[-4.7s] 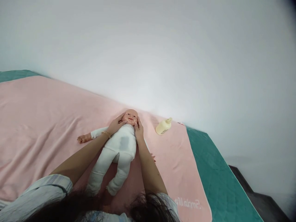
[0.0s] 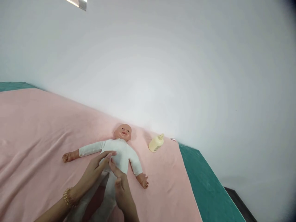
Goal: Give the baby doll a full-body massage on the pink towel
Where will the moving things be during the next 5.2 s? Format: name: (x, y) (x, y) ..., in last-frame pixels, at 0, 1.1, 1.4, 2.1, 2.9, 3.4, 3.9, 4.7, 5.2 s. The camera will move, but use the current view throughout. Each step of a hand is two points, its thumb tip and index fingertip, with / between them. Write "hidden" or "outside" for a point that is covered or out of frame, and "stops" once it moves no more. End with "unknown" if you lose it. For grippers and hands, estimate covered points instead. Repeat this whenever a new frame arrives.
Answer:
left hand: (111, 155)/(115, 153) (111, 164)/(114, 166) (117, 170)/(121, 173) (110, 146)/(113, 139) (109, 148)/(112, 141) (112, 153)/(113, 145) (115, 180)/(120, 173) (109, 149)/(113, 142) (106, 150)/(111, 143)

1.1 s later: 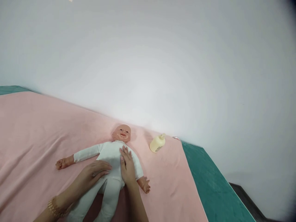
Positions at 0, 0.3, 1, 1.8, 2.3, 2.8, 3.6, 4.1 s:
left hand: (108, 170)/(111, 172) (115, 176)/(119, 179) (107, 150)/(111, 142) (106, 152)/(110, 144) (109, 158)/(111, 148) (112, 188)/(118, 179) (107, 153)/(112, 145) (103, 153)/(110, 145)
right hand: (121, 157)/(119, 149) (124, 156)/(123, 148) (123, 158)/(120, 150) (106, 169)/(103, 158) (123, 155)/(123, 148) (124, 156)/(123, 149) (123, 155)/(122, 148) (104, 183)/(100, 174)

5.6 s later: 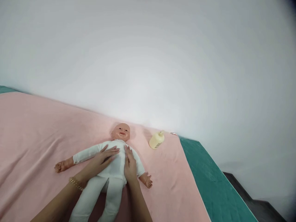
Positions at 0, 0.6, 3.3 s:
left hand: (115, 158)/(121, 154) (106, 149)/(111, 143) unknown
right hand: (126, 154)/(124, 146) (116, 167)/(111, 159) (156, 159)/(151, 157)

